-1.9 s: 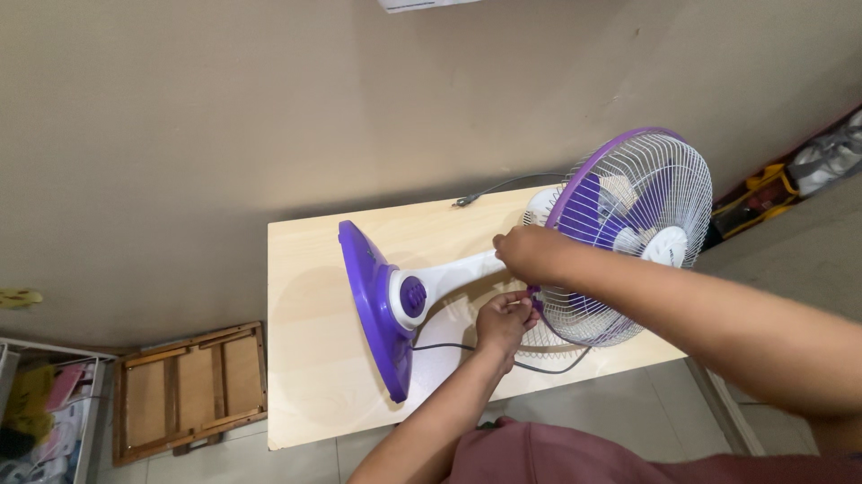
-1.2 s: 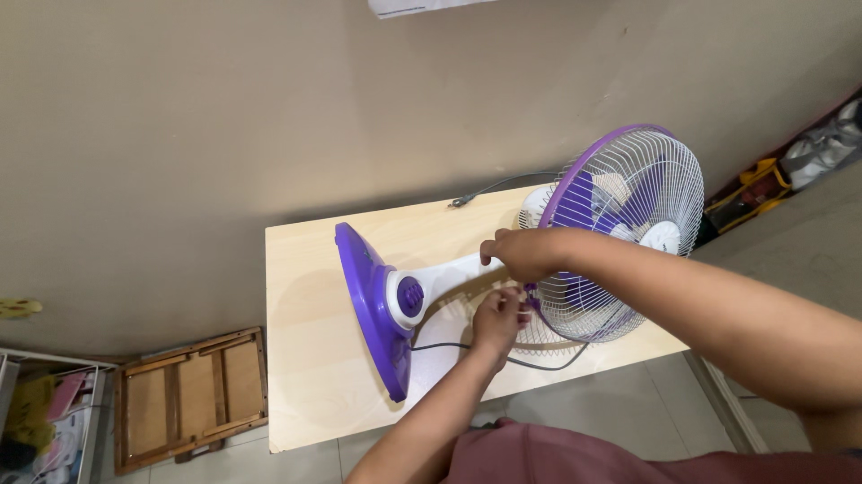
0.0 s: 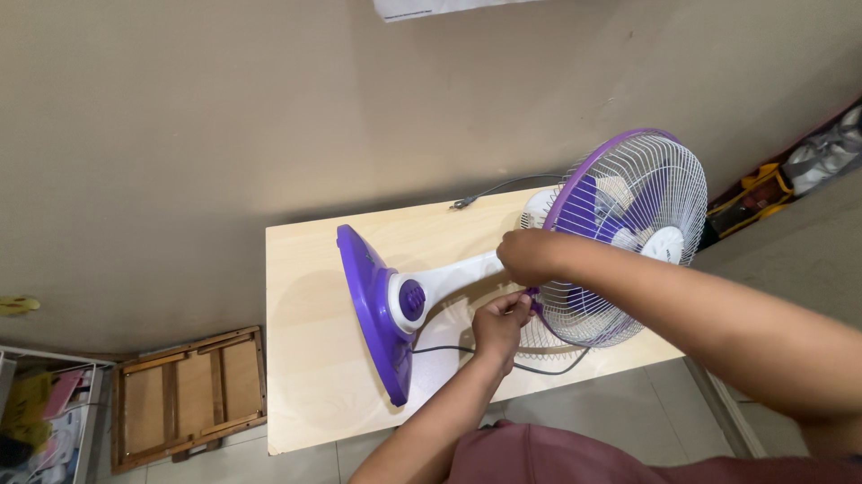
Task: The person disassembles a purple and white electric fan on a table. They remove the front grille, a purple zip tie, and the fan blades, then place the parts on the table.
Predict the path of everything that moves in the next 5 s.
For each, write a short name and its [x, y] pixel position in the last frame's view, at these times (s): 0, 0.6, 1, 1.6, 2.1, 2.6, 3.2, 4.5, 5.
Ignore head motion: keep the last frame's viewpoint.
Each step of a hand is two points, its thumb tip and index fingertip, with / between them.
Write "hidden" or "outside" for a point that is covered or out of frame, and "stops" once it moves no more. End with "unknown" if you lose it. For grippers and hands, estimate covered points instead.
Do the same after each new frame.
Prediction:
left hand: [527, 298]/[530, 296] [531, 304]/[531, 297] [530, 304]/[530, 297] [531, 305]/[531, 298] [531, 304]/[531, 298] [523, 283]/[523, 276] [528, 287]/[519, 271] [536, 304]/[531, 301] [536, 302]/[529, 303]
right hand: [521, 272]/[524, 267] [528, 278]/[498, 252] [512, 281]/[525, 268] [521, 285]/[506, 264] [520, 273]/[482, 261] [500, 278]/[485, 257] [528, 257]/[530, 253] [515, 272]/[502, 258] [518, 262]/[504, 247]

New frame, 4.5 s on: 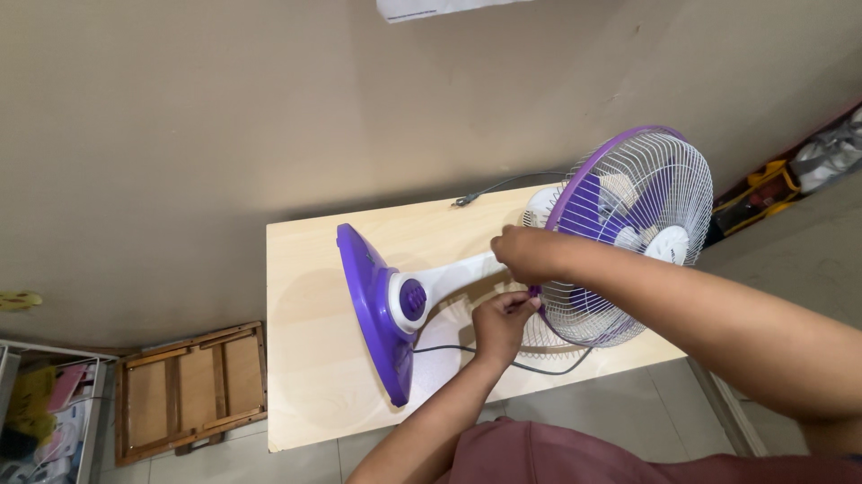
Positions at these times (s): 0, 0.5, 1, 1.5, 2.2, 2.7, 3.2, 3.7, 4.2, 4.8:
right hand: [517, 270]/[503, 257] [519, 261]/[506, 246] [509, 265]/[486, 255] [517, 290]/[496, 260] [517, 295]/[492, 272] [501, 277]/[476, 262] [499, 272]/[509, 258] [536, 274]/[529, 270] [529, 282]/[493, 272] [503, 273]/[514, 264]

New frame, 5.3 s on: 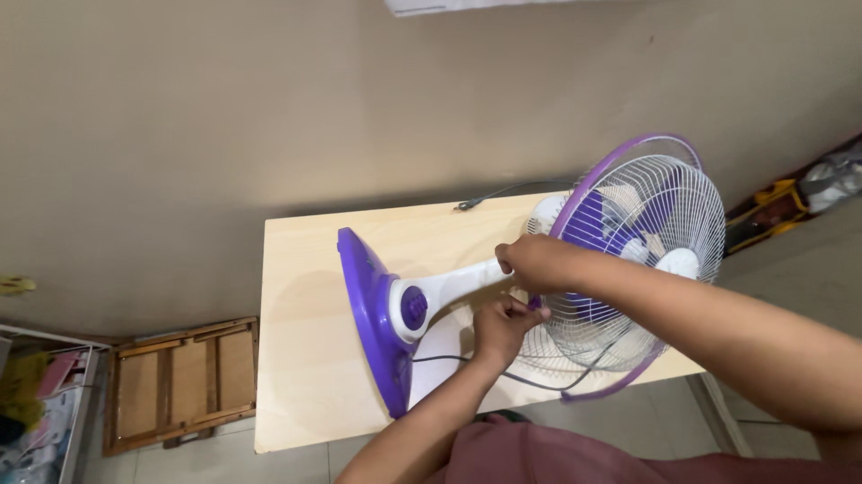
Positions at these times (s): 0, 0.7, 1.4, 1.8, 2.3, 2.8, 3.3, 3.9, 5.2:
purple plastic grille ring (zip tie): [620, 266] [601, 287] [609, 290] [605, 286] [655, 262] [780, 262] outside outside [726, 295]
blue-handled screwdriver: hidden [525, 264] [570, 267] [596, 278] [584, 191] [728, 180] outside outside [666, 237]
left hand: [546, 314]/[531, 322] [546, 317]/[529, 320] [540, 321]/[524, 323] [511, 285]/[502, 294] [559, 249]/[540, 252] [663, 246]/[650, 233] [785, 250]/[776, 226] [785, 300]/[782, 278] [614, 242]/[597, 217]
right hand: [521, 277]/[510, 268] [514, 274]/[512, 264] [577, 257]/[572, 258] [594, 254]/[566, 261] [573, 206]/[554, 191] [726, 188]/[697, 170] outside outside [629, 232]/[616, 217]

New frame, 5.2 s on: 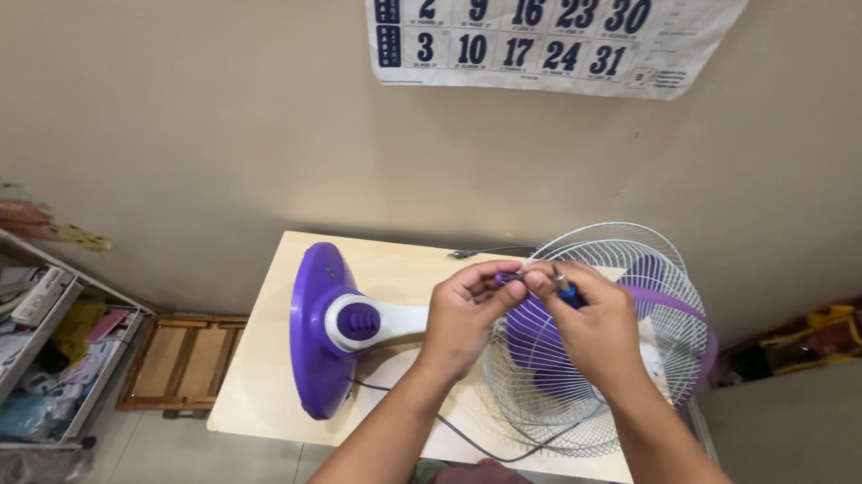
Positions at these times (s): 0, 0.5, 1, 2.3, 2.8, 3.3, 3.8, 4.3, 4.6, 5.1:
purple plastic grille ring (zip tie): [613, 356] [585, 337] [634, 357] outside [827, 290] [528, 371] [438, 388] [386, 343] [386, 286] [325, 143]
blue-handled screwdriver: [567, 290] [578, 268] [627, 253] hidden hidden [636, 303] [499, 276] [464, 253] [523, 249] [439, 196]
small dark screw: hidden [529, 261] [567, 244] hidden hidden [596, 270] [558, 252] [512, 230] [481, 215] [411, 184]
left hand: [520, 285]/[521, 263] [453, 264]/[456, 246] [644, 342]/[643, 295] [553, 406]/[542, 395] [529, 295]/[560, 347] [451, 324]/[450, 285] [421, 314]/[415, 302] [351, 244]/[372, 252] [238, 177]/[266, 175] [174, 178]/[187, 166]
right hand: [531, 278]/[530, 265] [543, 256]/[544, 254] [584, 238]/[587, 236] outside outside [618, 279]/[609, 288] [477, 272]/[473, 272] [442, 237]/[440, 239] [499, 228]/[497, 235] [420, 181]/[433, 183]

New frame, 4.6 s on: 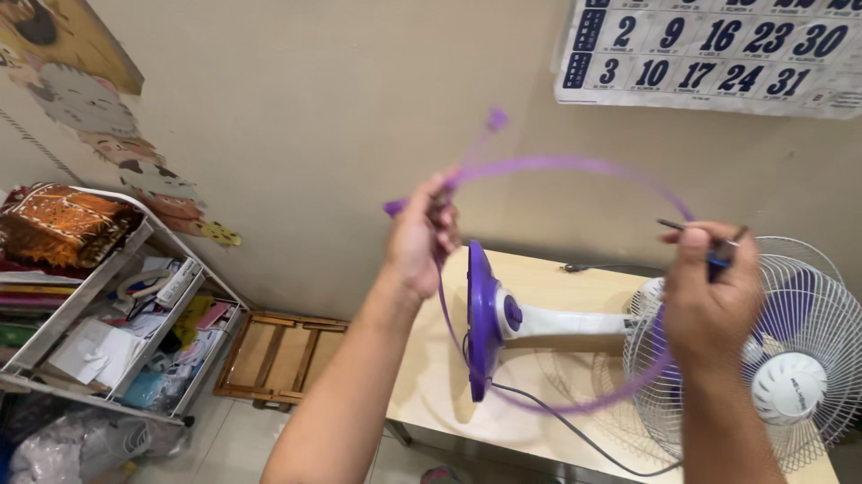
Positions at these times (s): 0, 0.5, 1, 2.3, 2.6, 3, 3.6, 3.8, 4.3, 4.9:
purple and white electric fan: [613, 324] [613, 324] [613, 324] [613, 324] [588, 304] [603, 313] [596, 317] [597, 316] [603, 332] [603, 332]
purple plastic grille ring (zip tie): [566, 285] [475, 155] [464, 206] [500, 269] [504, 263] [508, 271] [505, 296] [500, 296] [493, 288] [500, 289]
blue-handled screwdriver: [721, 258] [573, 210] [520, 253] [434, 303] [435, 263] [464, 271] [453, 282] [450, 276] [449, 290] [459, 296]
small dark screw: [669, 225] [545, 198] hidden [430, 287] hidden hidden hidden hidden [437, 280] [445, 285]
left hand: [434, 178]/[454, 178] [345, 179]/[357, 169] [368, 253]/[375, 241] [410, 281]/[431, 294] [416, 280]/[440, 292] [422, 289]/[445, 300] [426, 301]/[443, 323] [430, 296]/[444, 318] [422, 276]/[418, 264] [433, 290]/[422, 269]
right hand: [695, 236]/[684, 244] [556, 196]/[567, 198] [513, 252]/[517, 253] [430, 291]/[435, 291] [441, 269]/[441, 258] [471, 287]/[473, 270] [458, 304]/[460, 276] [452, 294]/[457, 273] [440, 278]/[444, 286] [448, 287]/[458, 289]

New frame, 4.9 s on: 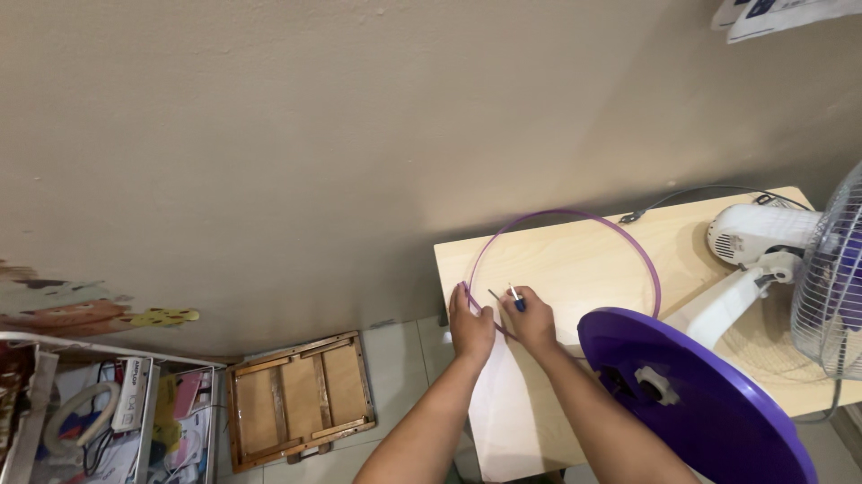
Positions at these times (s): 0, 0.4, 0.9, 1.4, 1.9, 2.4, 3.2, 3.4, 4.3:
blue-handled screwdriver: [519, 302] [528, 319] [778, 354] outside outside outside outside outside outside
white wire front grille: [840, 276] [840, 276] [840, 276] [840, 276] outside [804, 276] [829, 262] [853, 254] outside
left hand: [485, 307]/[458, 283] [475, 294]/[449, 275] [684, 282]/[651, 232] outside outside outside outside outside outside
right hand: [503, 297]/[511, 294] [513, 307]/[508, 310] [770, 354]/[732, 337] outside outside outside outside outside outside

